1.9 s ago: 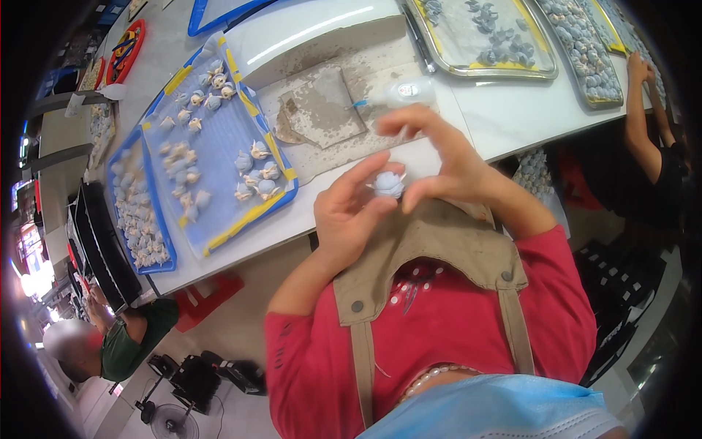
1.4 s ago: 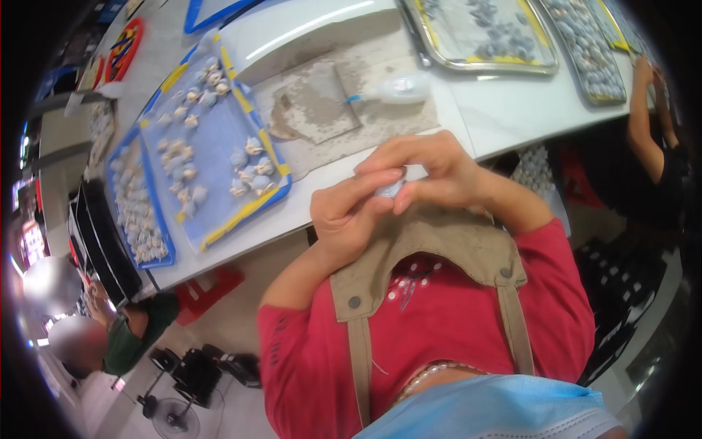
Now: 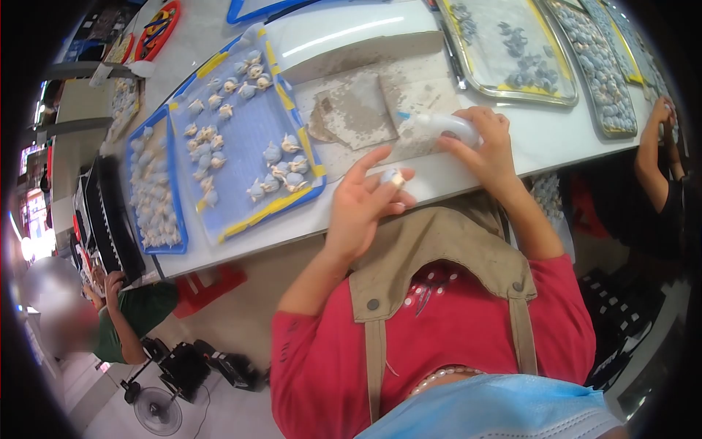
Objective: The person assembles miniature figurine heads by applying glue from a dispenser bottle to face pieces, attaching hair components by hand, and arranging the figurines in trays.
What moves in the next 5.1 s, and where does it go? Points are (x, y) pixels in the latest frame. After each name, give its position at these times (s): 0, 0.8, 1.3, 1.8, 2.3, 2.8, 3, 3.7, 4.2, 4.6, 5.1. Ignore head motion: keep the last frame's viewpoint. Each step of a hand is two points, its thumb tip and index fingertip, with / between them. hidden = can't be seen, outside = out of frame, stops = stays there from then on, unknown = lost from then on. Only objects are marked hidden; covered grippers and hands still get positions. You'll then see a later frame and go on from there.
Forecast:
white glue bottle with blue nozzle: (448, 128) (464, 185) (468, 180) (466, 176) (441, 118) (428, 105) stops
blue-haired figurine head: (394, 178) (392, 177) (390, 177) (393, 177) (387, 178) (400, 176) (408, 175) (402, 187) (409, 183) (414, 186) (409, 191)
small blue hair piece: hidden hidden hidden hidden hidden hidden hidden (444, 159) (435, 188) (416, 185) (410, 189)
left hand: (390, 181)/(393, 156) (399, 190)/(389, 160) (396, 189)/(386, 162) (397, 188)/(389, 161) (389, 186)/(382, 161) (403, 185)/(397, 161) (412, 186)/(404, 161) (406, 199)/(399, 176) (416, 203)/(406, 168) (418, 198)/(413, 165) (409, 199)/(414, 174)
right hand: (449, 142)/(457, 121) (447, 194)/(470, 169) (453, 185)/(476, 165) (452, 181)/(473, 160) (434, 113)/(442, 106) (529, 57)/(533, 55) (516, 52)/(522, 49) (454, 159)/(441, 151) (444, 194)/(439, 178) (430, 196)/(432, 183) (427, 197)/(424, 189)

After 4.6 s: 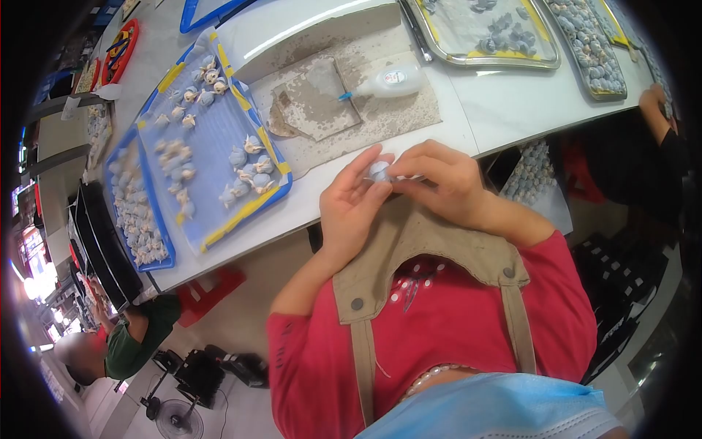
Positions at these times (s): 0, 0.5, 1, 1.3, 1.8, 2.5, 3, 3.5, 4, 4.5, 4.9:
white glue bottle with blue nozzle: (393, 82) (393, 82) (393, 82) (393, 82) (393, 82) (393, 82) (393, 82) (393, 82) (393, 82) (388, 83) (412, 88)
blue-haired figurine head: (380, 172) (376, 178) (376, 179) (377, 183) (374, 178) (383, 192) (377, 191) (367, 192) (272, 197) (209, 203) (209, 203)
blue-haired figurine head: hidden hidden hidden hidden hidden hidden hidden hidden hidden (186, 170) (314, 166)
small blue hair piece: (382, 171) (377, 176) (378, 178) (379, 182) (376, 178) (387, 191) (381, 191) (362, 195) hidden hidden hidden
left hand: (386, 185)/(378, 150) (377, 187)/(380, 159) (383, 189)/(383, 163) (384, 192)/(381, 160) (385, 191)/(377, 159) (384, 198)/(391, 176) (389, 212)/(345, 140) (372, 212)/(342, 158) (211, 193)/(198, 185) (190, 173)/(178, 164) (321, 172)/(317, 148)
right hand: (398, 182)/(397, 168) (396, 183)/(389, 175) (397, 185)/(400, 177) (396, 186)/(401, 174) (399, 182)/(401, 170) (400, 199)/(371, 167) (392, 208)/(362, 167) (378, 212)/(347, 168) (393, 144)/(380, 124) (398, 81)/(394, 57) (409, 103)/(415, 81)

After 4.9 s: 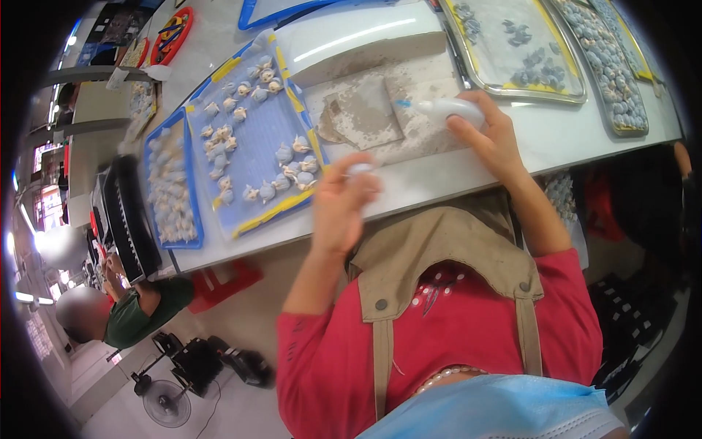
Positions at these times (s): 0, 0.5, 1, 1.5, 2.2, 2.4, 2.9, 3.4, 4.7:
white glue bottle with blue nozzle: (452, 112) (488, 178) (466, 190) (474, 182) (475, 179) (464, 136) (438, 98) stops
blue-haired figurine head: (360, 170) (408, 177) (399, 180) (401, 181) (396, 179) (392, 178) (400, 178) (416, 172) (412, 177)
small blue hair piece: hidden hidden hidden hidden hidden hidden hidden (495, 40) (414, 174)
left hand: (365, 177)/(364, 155) (413, 185)/(408, 160) (403, 191)/(397, 163) (403, 189)/(398, 165) (395, 187)/(392, 164) (390, 185)/(386, 160) (399, 188)/(396, 160) (416, 178)/(415, 156) (416, 182)/(412, 160)
right hand: (448, 125)/(455, 106) (473, 186)/(492, 159) (449, 196)/(468, 173) (458, 189)/(479, 168) (460, 183)/(480, 166) (455, 138)/(472, 123) (516, 55)/(525, 56) (493, 49)/(491, 40) (433, 184)/(431, 175)

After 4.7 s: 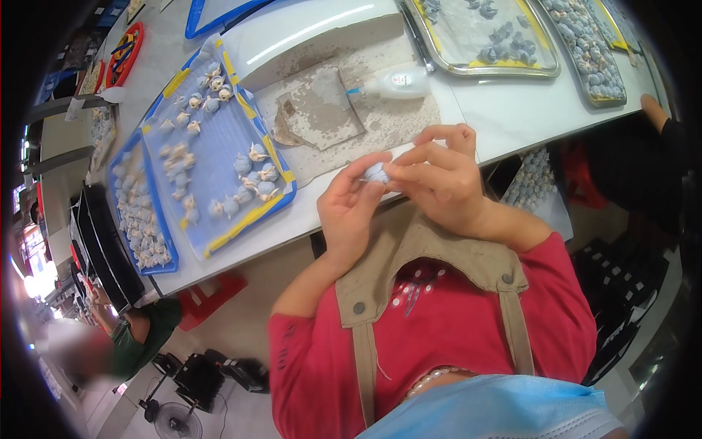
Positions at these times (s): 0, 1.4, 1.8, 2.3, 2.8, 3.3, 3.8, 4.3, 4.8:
white glue bottle with blue nozzle: (398, 83) (398, 83) (397, 84) (409, 108) (455, 157) (441, 179) (448, 172) (446, 170) (407, 107)
blue-haired figurine head: (376, 175) (221, 181) (233, 179) stops
blue-haired figurine head: hidden hidden hidden (341, 168) (366, 170) (361, 178) (361, 177) (360, 177) (357, 191)
small blue hair piece: (378, 172) (220, 182) hidden hidden hidden hidden hidden hidden hidden
left hand: (380, 182)/(375, 156) (227, 179)/(213, 165) (189, 165)/(181, 151) (337, 177)/(333, 151) (378, 181)/(364, 155) (375, 192)/(359, 165) (371, 187)/(358, 163) (368, 185)/(357, 162) (367, 205)/(348, 178)
right hand: (400, 181)/(397, 172) (358, 193)/(334, 165) (398, 73)/(397, 58) (405, 124)/(414, 95) (439, 170)/(458, 141) (417, 192)/(441, 165) (428, 183)/(451, 159) (429, 177)/(452, 154) (410, 101)/(420, 88)

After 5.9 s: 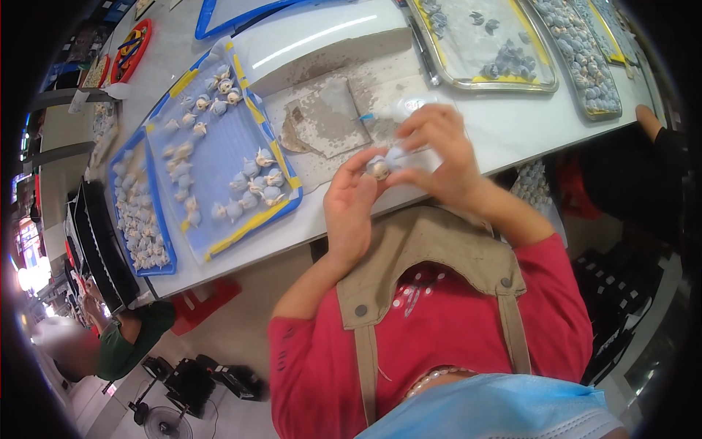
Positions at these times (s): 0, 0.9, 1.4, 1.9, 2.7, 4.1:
white glue bottle with blue nozzle: (410, 110) (410, 110) (410, 110) (410, 110) (410, 110) (447, 138)
blue-haired figurine head: (377, 168) (377, 172) (390, 186) (400, 203) (274, 160) (234, 172)
small blue hair piece: (396, 156) (378, 170) (390, 184) (401, 203) (275, 159) hidden
left hand: (370, 175)/(374, 151) (379, 185)/(373, 154) (393, 198)/(389, 163) (403, 218)/(403, 181) (284, 167)/(271, 145) (379, 183)/(376, 153)
right hand: (397, 172)/(415, 149) (394, 182)/(392, 173) (403, 191)/(388, 144) (412, 220)/(383, 177) (377, 198)/(353, 163) (438, 151)/(448, 127)

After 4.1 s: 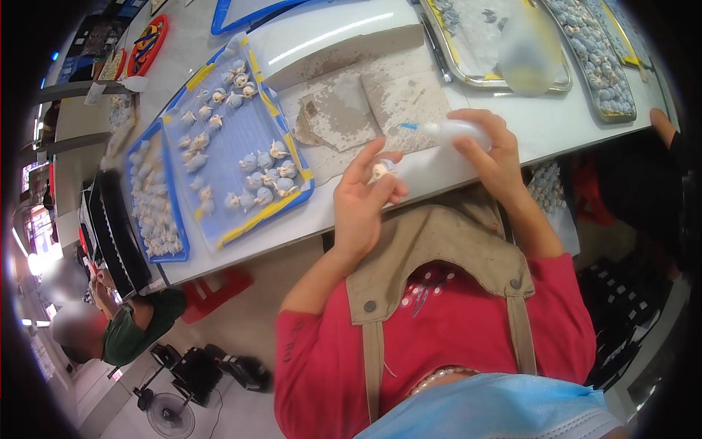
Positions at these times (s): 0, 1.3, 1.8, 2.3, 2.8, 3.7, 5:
white glue bottle with blue nozzle: (457, 134) (453, 180) (452, 173) (424, 107) (425, 96) stops
blue-haired figurine head: (383, 171) (380, 181) (379, 178) (364, 180) (391, 173) (375, 174) (412, 197)
small blue hair piece: hidden hidden hidden (481, 14) (488, 14) (367, 173) (419, 198)
left hand: (388, 177)/(386, 147) (388, 192)/(379, 164) (384, 186)/(377, 162) (360, 188)/(364, 158) (391, 181)/(391, 155) (378, 180)/(377, 154) (415, 210)/(421, 187)
right hand: (448, 146)/(458, 122) (435, 188)/(457, 166) (435, 180)/(455, 159) (420, 105)/(433, 95) (486, 19)/(485, 2) (400, 179)/(373, 156) (420, 218)/(402, 178)

